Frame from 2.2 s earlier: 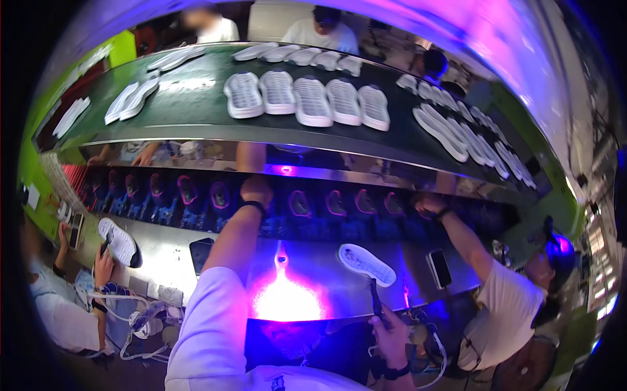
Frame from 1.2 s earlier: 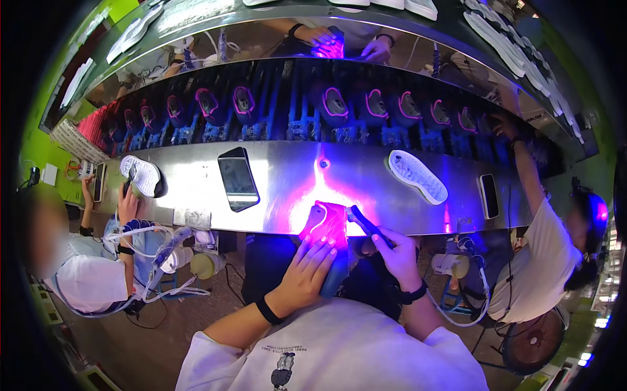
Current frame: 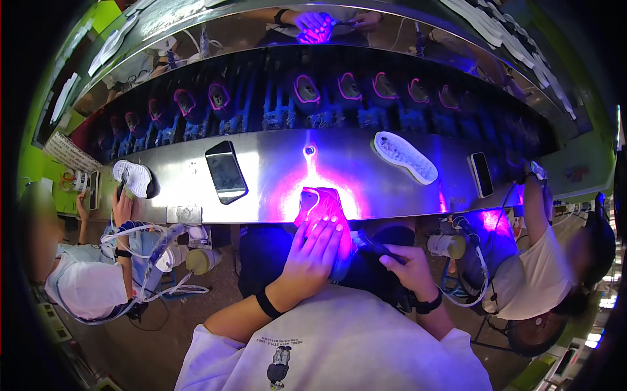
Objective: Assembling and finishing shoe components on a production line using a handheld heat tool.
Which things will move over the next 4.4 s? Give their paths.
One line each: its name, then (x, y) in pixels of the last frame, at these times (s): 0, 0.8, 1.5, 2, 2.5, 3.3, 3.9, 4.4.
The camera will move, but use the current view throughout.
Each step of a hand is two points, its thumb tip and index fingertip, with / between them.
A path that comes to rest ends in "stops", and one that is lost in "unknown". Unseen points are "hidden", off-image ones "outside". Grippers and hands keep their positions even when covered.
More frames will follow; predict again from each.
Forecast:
black handheld brush tool: (377, 249) (401, 257) (412, 201) (406, 204) (409, 227) (409, 247) (424, 236) (419, 221)
dark shoe upper with pink laces: (324, 225) (354, 214) (358, 174) (362, 219) (376, 236) (357, 216) (363, 229) (365, 225)
left hand: (333, 256)/(338, 228) (375, 226)/(368, 197) (349, 196)/(355, 153) (357, 260)/(356, 195) (376, 260)/(371, 224) (360, 230)/(341, 202) (351, 212)/(358, 219) (344, 215)/(376, 226)
right hand: (381, 258)/(379, 247) (398, 268)/(395, 258) (404, 219)/(406, 207) (411, 220)/(406, 208) (409, 243)/(407, 229) (413, 261)/(409, 248) (430, 250)/(432, 231) (422, 235)/(421, 215)

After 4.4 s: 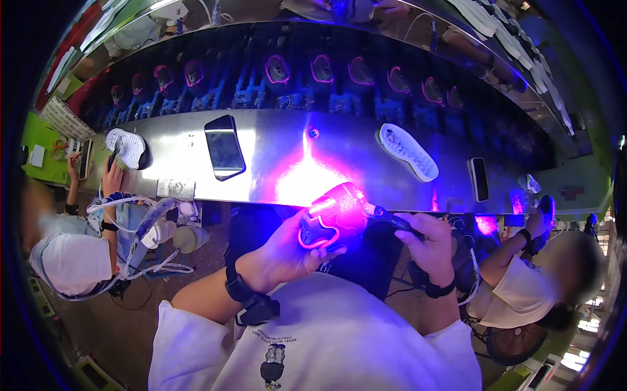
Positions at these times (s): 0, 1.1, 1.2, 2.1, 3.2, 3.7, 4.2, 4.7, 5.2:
black handheld brush tool: (394, 220) (430, 202) (430, 201) (437, 199) (377, 225) (381, 233) (395, 244) (410, 254) (429, 220)
dark shoe upper with pink laces: (333, 217) (218, 71) (226, 62) (270, 66) stops
dark shoe upper with pink laces: (277, 69) (277, 69) (277, 69) (346, 179) (336, 215) (343, 218) (364, 219) (389, 209) (398, 180)
left hand: (314, 203)/(346, 219) (236, 62)/(225, 61) (244, 51)/(234, 52) (344, 201)/(363, 173) (334, 255)/(344, 233) (337, 253)/(352, 234) (362, 245)/(370, 215) (389, 227)/(394, 193) (402, 209)/(400, 162)
right hand: (395, 234)/(396, 214) (426, 225)/(431, 216) (424, 222)/(427, 212) (435, 215)/(436, 205) (381, 235)/(382, 225) (386, 243)/(386, 233) (397, 253)/(394, 243) (407, 266)/(404, 256) (429, 233)/(434, 218)

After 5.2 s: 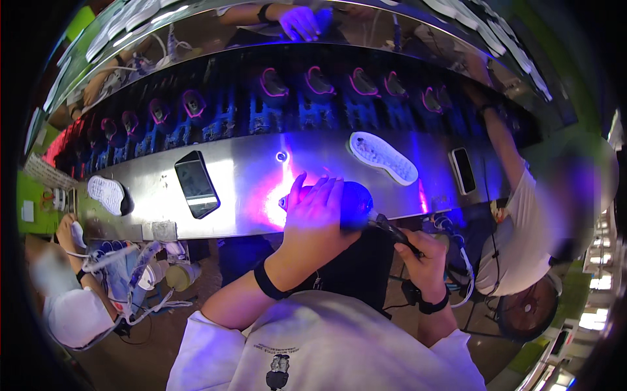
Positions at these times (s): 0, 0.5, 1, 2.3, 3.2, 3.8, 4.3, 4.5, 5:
black handheld brush tool: (394, 232) (385, 209) (383, 225) (390, 253) (377, 224) (390, 223) (387, 253) (390, 261) (392, 251)
dark shoe upper with pink laces: (333, 203) (326, 216) (339, 238) (322, 222) (324, 229) (323, 220) (334, 219) (332, 218) (326, 223)
left hand: (358, 226)/(343, 177) (316, 249)/(316, 187) (343, 279)/(341, 215) (321, 223)/(309, 208) (304, 221)/(333, 232) (310, 222)/(314, 197) (334, 231)/(322, 189) (331, 225)/(320, 190) (312, 216)/(318, 206)
right hand: (395, 246)/(400, 230) (385, 225)/(380, 214) (390, 241)/(385, 229) (391, 267)/(391, 253) (383, 239)/(381, 220) (392, 238)/(393, 221) (395, 267)/(394, 252) (395, 273)/(395, 258) (396, 262)/(399, 244)

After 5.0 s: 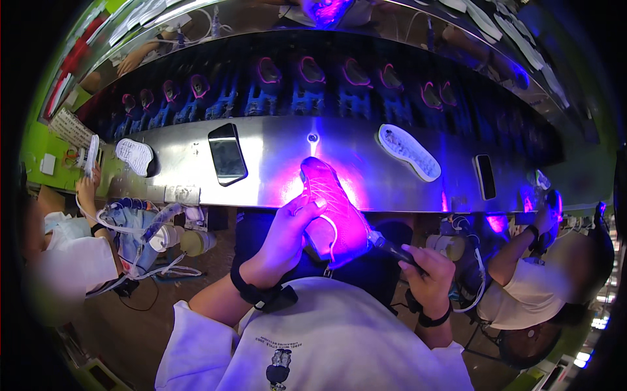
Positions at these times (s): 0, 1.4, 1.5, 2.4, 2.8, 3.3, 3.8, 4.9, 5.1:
black handheld brush tool: (396, 251) (422, 198) (424, 197) (434, 201) (411, 213) (363, 209) (369, 222) (394, 251) (405, 240)
dark shoe upper with pink laces: (333, 212) (205, 68) (244, 73) stops
dark shoe upper with pink laces: (268, 71) (268, 71) (268, 71) (354, 183) (344, 200) (306, 212) (310, 209) (374, 207) (381, 196)
left hand: (318, 204)/(327, 194) (241, 67)/(232, 68) (261, 60)/(252, 58) (345, 203)/(365, 171) (346, 214)/(346, 180) (319, 246)/(328, 227) (322, 250)/(335, 232) (371, 227)/(368, 189) (380, 220)/(374, 180)
right hand: (399, 264)/(404, 246) (416, 221)/(422, 210) (417, 217)/(422, 207) (428, 215)/(432, 202) (409, 226)/(411, 215) (365, 221)/(368, 210) (372, 233)/(374, 222) (393, 261)/(389, 253) (402, 253)/(406, 240)

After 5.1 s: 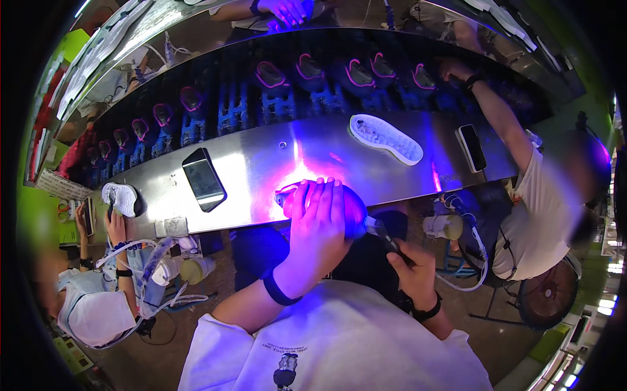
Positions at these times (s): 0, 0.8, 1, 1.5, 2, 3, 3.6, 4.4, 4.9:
black handheld brush tool: (388, 240) (380, 194) (378, 196) (386, 218) (379, 226) (396, 217) (384, 215) (408, 185) (396, 174)
dark shoe upper with pink laces: (325, 207) (320, 196) (328, 214) (341, 232) (338, 226) (330, 224) (329, 223) (198, 99) (195, 104)
dark shoe upper with pink laces: (309, 67) (309, 67) (309, 67) (309, 67) (309, 67) (309, 67) (309, 67) (309, 67) (264, 73)
left hand: (354, 225)/(336, 183) (309, 224)/(306, 169) (326, 254)/(319, 186) (348, 261)/(340, 211) (340, 239)/(330, 212) (309, 207)/(330, 209) (308, 216)/(346, 229) (211, 88)/(194, 90) (276, 65)/(266, 58)
right hand: (388, 255)/(389, 241) (380, 210)/(377, 197) (383, 211)/(379, 194) (388, 234)/(383, 220) (387, 237)/(383, 223) (405, 230)/(401, 210) (383, 226)/(380, 208) (410, 209)/(411, 192) (397, 196)/(397, 181)

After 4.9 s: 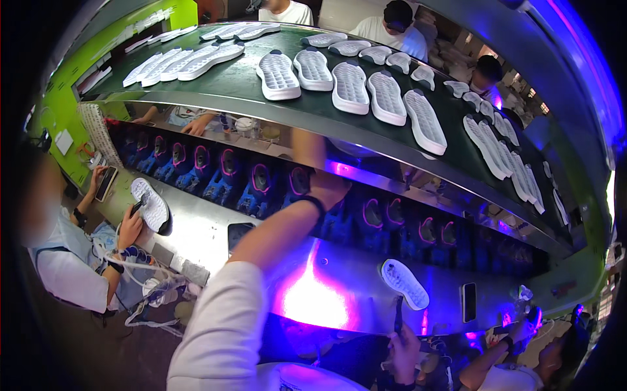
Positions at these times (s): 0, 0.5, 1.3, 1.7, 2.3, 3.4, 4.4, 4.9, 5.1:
black handheld brush tool: (399, 317) (411, 330) (364, 327) (360, 347) (363, 361) (401, 358) (402, 333) (385, 358) (390, 350)
dark shoe upper with pink laces: (335, 190) (347, 290) (324, 332) (326, 332) (330, 333) (369, 325) (360, 338) (363, 352) (362, 354)
left hand: (344, 181)/(339, 169) (325, 308)/(348, 286) (324, 362)/(327, 339) (316, 359)/(329, 346) (323, 361)/(340, 345) (387, 345)/(384, 309) (347, 369)/(364, 318) (362, 366)/(361, 339) (362, 364)/(359, 341)
right hand: (391, 334)/(397, 322) (403, 344)/(410, 333) (367, 339)/(371, 330) (362, 358)/(365, 347) (364, 369)/(364, 361) (399, 369)/(406, 360) (402, 346)/(403, 336) (384, 368)/(386, 358) (390, 363)/(393, 353)

